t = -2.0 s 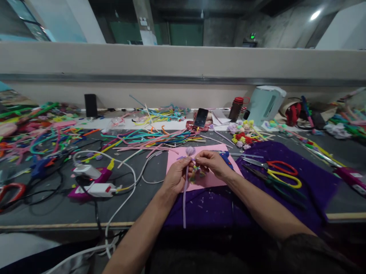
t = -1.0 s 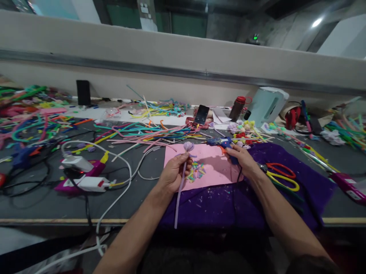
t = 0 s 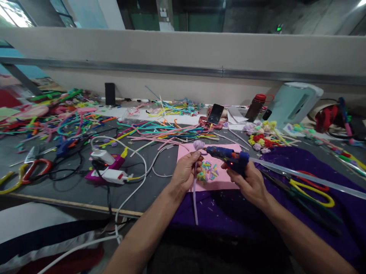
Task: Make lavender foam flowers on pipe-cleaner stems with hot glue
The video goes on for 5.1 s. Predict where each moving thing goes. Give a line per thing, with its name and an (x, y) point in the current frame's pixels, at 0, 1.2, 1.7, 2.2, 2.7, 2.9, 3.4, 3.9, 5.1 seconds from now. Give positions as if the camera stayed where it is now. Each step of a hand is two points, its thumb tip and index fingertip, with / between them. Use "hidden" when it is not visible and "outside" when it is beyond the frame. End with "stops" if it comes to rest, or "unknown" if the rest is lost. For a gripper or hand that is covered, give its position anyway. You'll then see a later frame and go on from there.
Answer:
lavender flower on pipe-cleaner stem: (198, 146) (199, 147) (199, 147) (199, 147) (199, 148) (199, 147) (203, 149) (208, 153) (216, 161)
blue hot glue gun: (231, 157) (227, 160) (227, 159) (228, 159) (227, 159) (239, 148) (230, 152) (224, 153) (224, 153)
left hand: (202, 153)/(201, 157) (203, 154)/(201, 157) (203, 154)/(201, 156) (202, 154)/(201, 157) (202, 154)/(201, 157) (201, 154)/(200, 157) (204, 157)/(203, 161) (208, 158)/(210, 164) (216, 168)/(216, 175)
right hand: (230, 172)/(229, 162) (228, 173)/(227, 167) (228, 173)/(227, 166) (229, 173)/(228, 169) (230, 173)/(228, 168) (237, 161)/(234, 161) (231, 157)/(234, 163) (216, 166)/(214, 158) (226, 166)/(223, 164)

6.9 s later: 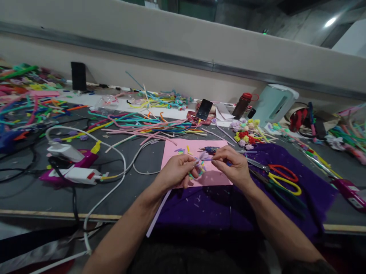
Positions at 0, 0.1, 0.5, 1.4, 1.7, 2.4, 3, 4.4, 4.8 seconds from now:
lavender flower on pipe-cleaner stem: (204, 158) (204, 159) (204, 162) (205, 163) (205, 162) (188, 139) (179, 132) (180, 145) (187, 135)
left hand: (200, 163)/(200, 169) (201, 165)/(202, 171) (201, 168)/(201, 176) (202, 169)/(203, 176) (202, 169)/(203, 175) (188, 150)/(192, 151) (178, 148)/(182, 144) (184, 152)/(186, 148) (186, 153)/(189, 148)
right hand: (214, 161)/(213, 161) (213, 162)/(212, 162) (212, 164)/(209, 164) (212, 165)/(210, 166) (212, 165)/(210, 166) (202, 164)/(197, 162) (182, 153)/(184, 158) (181, 158)/(185, 165) (186, 152)/(187, 159)

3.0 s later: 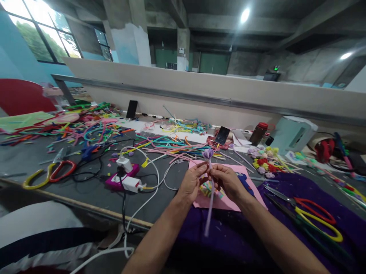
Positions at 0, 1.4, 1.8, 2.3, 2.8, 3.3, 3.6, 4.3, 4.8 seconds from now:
lavender flower on pipe-cleaner stem: (208, 155) (208, 164) (214, 157) (218, 153) (213, 156) (215, 154) (218, 153) (218, 154) (216, 156)
left hand: (207, 167)/(209, 164) (212, 170)/(212, 168) (214, 172)/(215, 168) (206, 165)/(199, 176) (211, 170)/(211, 170) (216, 175)/(213, 175) (210, 168)/(206, 179) (212, 172)/(211, 172) (209, 167)/(210, 169)
right hand: (210, 172)/(211, 176) (209, 176)/(212, 183) (214, 171)/(213, 178) (218, 168)/(215, 173) (219, 171)/(215, 176) (220, 168)/(216, 174) (220, 168)/(216, 172) (220, 169)/(216, 174) (219, 171)/(217, 176)

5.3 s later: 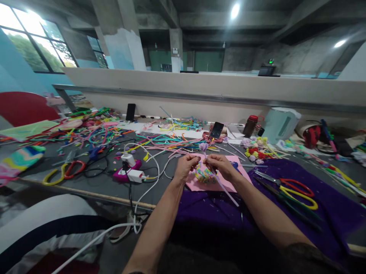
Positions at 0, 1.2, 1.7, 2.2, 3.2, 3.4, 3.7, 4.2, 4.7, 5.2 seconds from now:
lavender flower on pipe-cleaner stem: (203, 148) (197, 153) (198, 152) (197, 149) (200, 147) (197, 147) (193, 146) (194, 148) (193, 149) (194, 146)
left hand: (199, 158)/(199, 162) (201, 159)/(202, 158) (202, 160)/(201, 161) (201, 156)/(200, 159) (201, 157)/(201, 157) (199, 156)/(199, 157) (198, 157)/(197, 155) (199, 157)/(190, 145) (200, 159)/(190, 145) (193, 156)/(192, 149)
right hand: (207, 161)/(206, 165) (203, 164)/(205, 171) (204, 162)/(204, 168) (208, 156)/(205, 157) (207, 157)/(203, 161) (208, 157)/(210, 164) (207, 152)/(205, 155) (197, 155)/(198, 155) (199, 154)/(198, 156) (202, 149)/(201, 151)

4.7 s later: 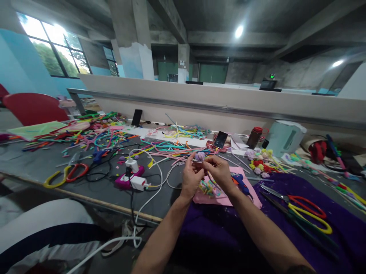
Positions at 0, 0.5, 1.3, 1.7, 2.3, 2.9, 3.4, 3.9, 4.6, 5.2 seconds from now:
lavender flower on pipe-cleaner stem: (200, 158) (202, 155) (200, 166) (203, 162) (209, 156) (202, 162) (201, 161) (197, 159) (201, 156) (201, 156)
left hand: (207, 169)/(196, 153) (200, 166)/(199, 158) (201, 164)/(201, 159) (197, 161)/(200, 158) (210, 169)/(209, 163) (207, 167)/(205, 167) (205, 166)/(203, 167) (203, 164)/(203, 164) (203, 165)/(205, 162) (203, 165)/(200, 163)
right hand: (205, 163)/(205, 166) (210, 158)/(208, 161) (206, 169)/(204, 165) (210, 164)/(208, 165) (212, 159)/(211, 168) (207, 164)/(210, 166) stops

